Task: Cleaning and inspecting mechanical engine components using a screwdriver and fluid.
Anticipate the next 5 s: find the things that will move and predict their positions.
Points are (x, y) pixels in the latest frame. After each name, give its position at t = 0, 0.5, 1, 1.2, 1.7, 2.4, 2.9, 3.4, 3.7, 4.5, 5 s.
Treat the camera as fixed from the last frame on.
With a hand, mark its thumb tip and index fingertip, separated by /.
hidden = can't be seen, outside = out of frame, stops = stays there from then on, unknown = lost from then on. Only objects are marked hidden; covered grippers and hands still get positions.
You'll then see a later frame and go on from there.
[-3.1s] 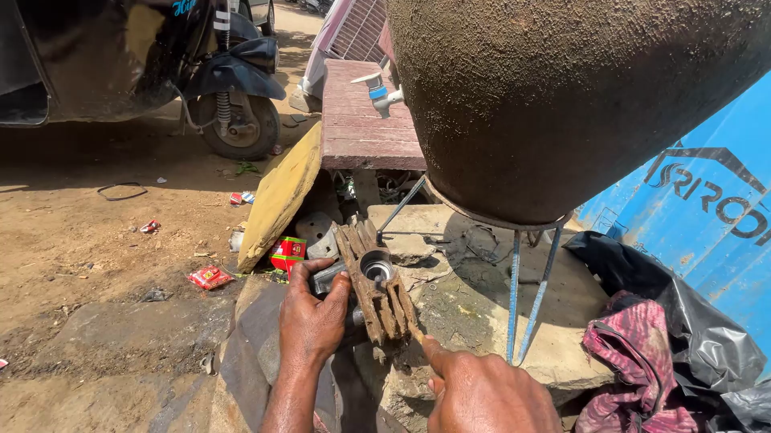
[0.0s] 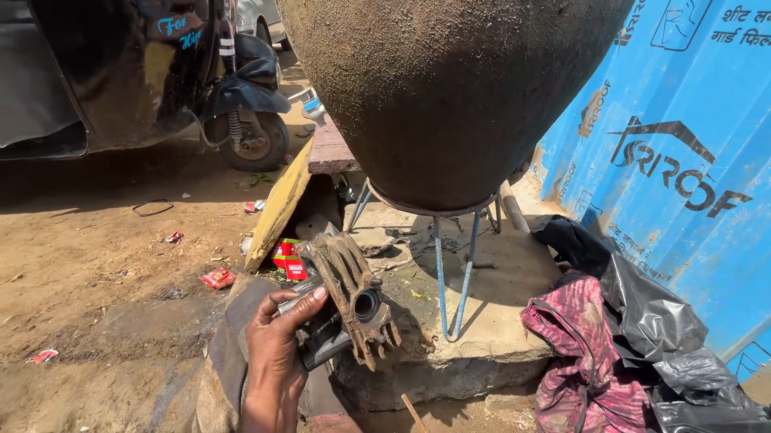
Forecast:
green-handled screwdriver: hidden hidden (505, 407) (505, 334) (368, 278) (428, 249) (405, 270) (383, 261) (392, 266) (415, 275) (401, 270)
left hand: (317, 295)/(297, 294) (304, 284)/(299, 290) (307, 281)/(302, 300) (303, 276)/(301, 296) (299, 276)/(302, 292) (304, 271)/(304, 293) (301, 276)/(304, 292) stops

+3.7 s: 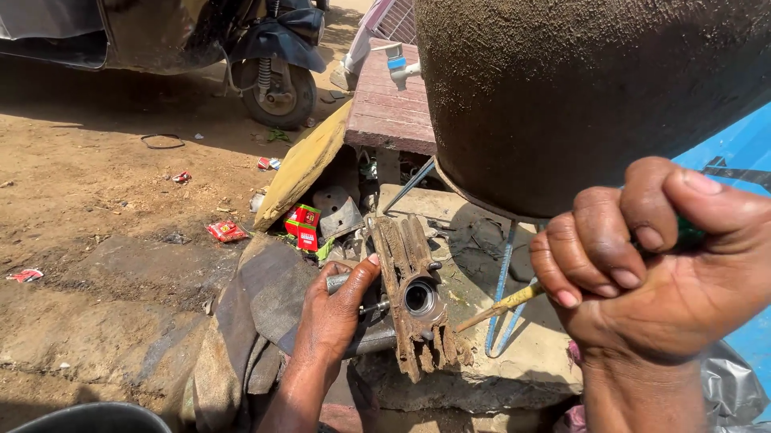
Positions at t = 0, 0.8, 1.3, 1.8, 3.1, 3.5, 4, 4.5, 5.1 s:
rusty finned cylinder head: (401, 301) (404, 298) (402, 301) (400, 301) (428, 311) (417, 307) (411, 308) (403, 308) (401, 307)
green-handled screwdriver: (548, 284) (573, 300) (551, 290) (492, 311) (602, 357) (529, 328) (622, 301) (602, 306) (538, 312)
left hand: (374, 261)/(369, 275) (377, 260)/(369, 279) (375, 262)/(369, 284) (372, 263)/(366, 289) (397, 274)/(383, 294) (387, 268)/(375, 288) (379, 272)/(369, 292) (372, 269)/(362, 295) (373, 268)/(367, 291)
right hand: (645, 182)/(631, 246) (667, 209)/(641, 268) (620, 207)/(602, 264) (589, 226)/(568, 286) (705, 294)/(687, 322) (584, 248)/(563, 309) (752, 256)/(731, 286) (721, 243)/(675, 290) (725, 273)/(683, 309)

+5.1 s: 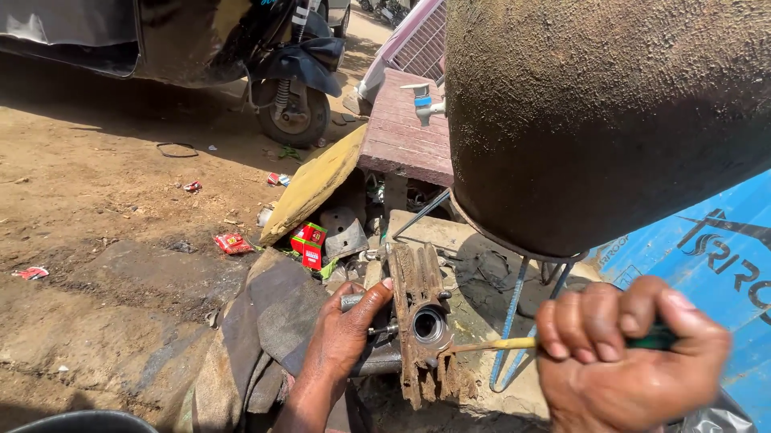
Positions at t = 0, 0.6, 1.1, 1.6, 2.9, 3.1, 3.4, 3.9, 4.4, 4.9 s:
rusty finned cylinder head: (412, 327) (407, 332) (402, 330) (408, 331) (421, 331) (427, 332) (434, 321) (434, 321) (443, 323) (429, 338)
green-handled screwdriver: (554, 343) (574, 350) (533, 345) (546, 291) (385, 216) (396, 222) (392, 225) (416, 242) (507, 244) (456, 286)
left hand: (389, 286)/(379, 308) (383, 286)/(381, 309) (381, 285)/(382, 308) (379, 289)/(367, 309) (398, 293)/(363, 295) (405, 292)/(385, 311) (410, 298)/(390, 304) (420, 303)/(380, 291) (428, 304)/(391, 290) (417, 309)/(395, 317)
right hand: (739, 320)/(698, 352) (689, 301)/(647, 334) (659, 294)/(625, 328) (687, 237)/(658, 269) (367, 82)/(393, 142) (361, 110)/(393, 144) (345, 125)/(376, 157) (398, 112)/(424, 154) (543, 113)/(556, 176) (477, 171)/(484, 221)

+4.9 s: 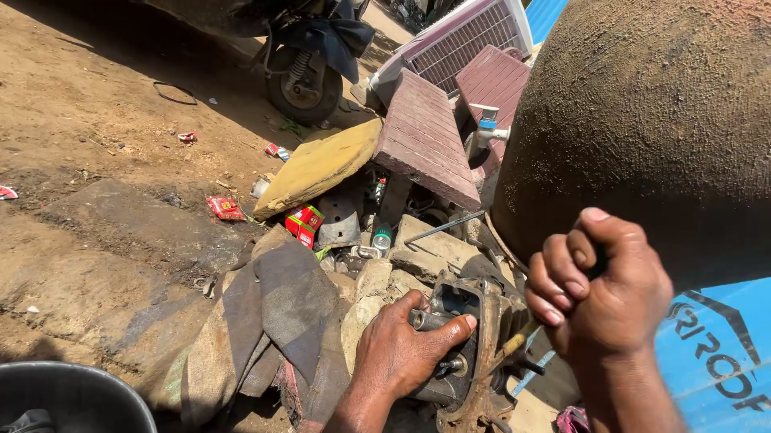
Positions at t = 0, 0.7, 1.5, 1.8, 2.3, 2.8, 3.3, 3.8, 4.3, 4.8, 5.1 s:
rusty finned cylinder head: (472, 358) (471, 354) (455, 358) (447, 359) (445, 345) (436, 341) (432, 340) stops
green-handled screwdriver: (538, 319) (567, 271) (602, 303) (633, 332) (574, 321) (535, 313) (596, 315) (606, 333) (526, 312) (529, 323) (540, 340)
left hand: (475, 328)/(431, 326) (465, 324)/(420, 321) (449, 319)/(412, 330) (437, 317)/(402, 327) (421, 304)/(402, 323) (421, 303)/(404, 324) (413, 299)/(399, 323) (402, 301)/(391, 319) (403, 300)/(397, 320) (409, 304)/(400, 323) (406, 307)/(395, 325)
right hand: (594, 209)/(590, 262) (638, 143)/(637, 201) (747, 224)/(713, 268) outside/(745, 347) (736, 283)/(678, 309) (659, 277)/(609, 310) (769, 301)/(703, 342) (745, 335)/(720, 360) (650, 278)/(605, 310) (654, 293)/(614, 334) (648, 339)/(617, 356)

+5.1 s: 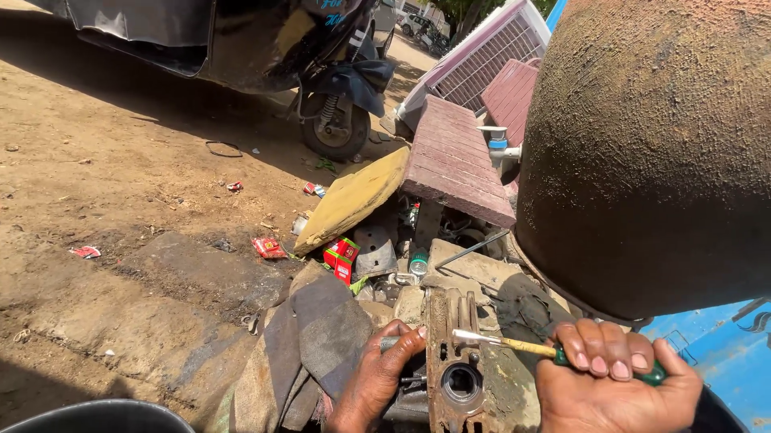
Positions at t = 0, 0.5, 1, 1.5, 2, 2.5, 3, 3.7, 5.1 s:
rusty finned cylinder head: (448, 364) (461, 376) (465, 371) (468, 377) (468, 374) (475, 382) (484, 388) (488, 389) (488, 393)
green-handled screwdriver: (560, 355) (549, 366) (593, 367) (538, 358) (496, 391) (528, 360) (565, 352) (508, 309) (561, 368)
left hand: (423, 331)/(415, 350) (442, 338)/(421, 354) (444, 336)/(425, 353) (445, 337)/(428, 354) (452, 341)/(427, 359) (474, 352)/(433, 356) (475, 354)/(437, 343) (472, 358)/(434, 359) (476, 368)/(445, 343)
right hand: (675, 345)/(643, 366) (672, 310)/(633, 356) outside/(734, 402) (639, 293)/(612, 336) outside (543, 309)/(546, 362) (621, 261)/(596, 334) (527, 196)/(531, 255) (587, 259)/(592, 315)

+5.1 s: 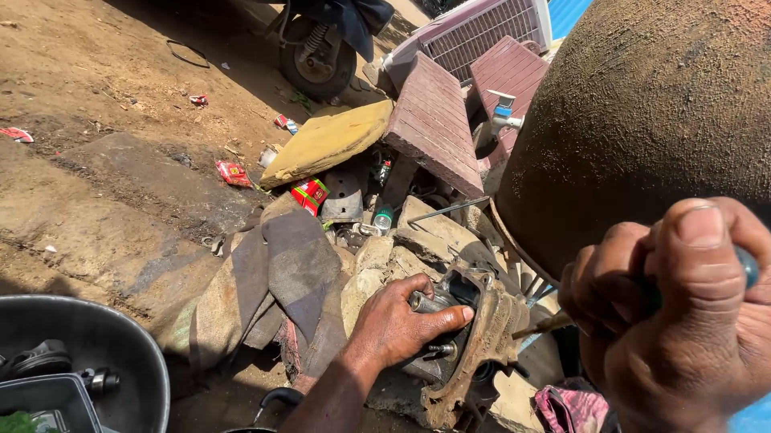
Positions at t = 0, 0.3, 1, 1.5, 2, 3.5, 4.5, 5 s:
rusty finned cylinder head: (467, 344) (478, 345) (477, 339) (472, 348) (474, 344) (432, 328) hidden (445, 321)
green-handled screwdriver: (590, 313) (565, 307) (582, 297) (508, 263) (568, 303) hidden (541, 414) (480, 420)
left hand: (465, 319)/(430, 296) (473, 319)/(427, 281) (475, 315)/(433, 281) (473, 317)/(424, 310) (474, 311)/(429, 307) (419, 303)/(394, 307) unknown
right hand: (645, 218)/(629, 271) (700, 245)/(659, 281) (739, 226)/(649, 274) (535, 156)/(531, 203) (634, 244)/(589, 287) unknown

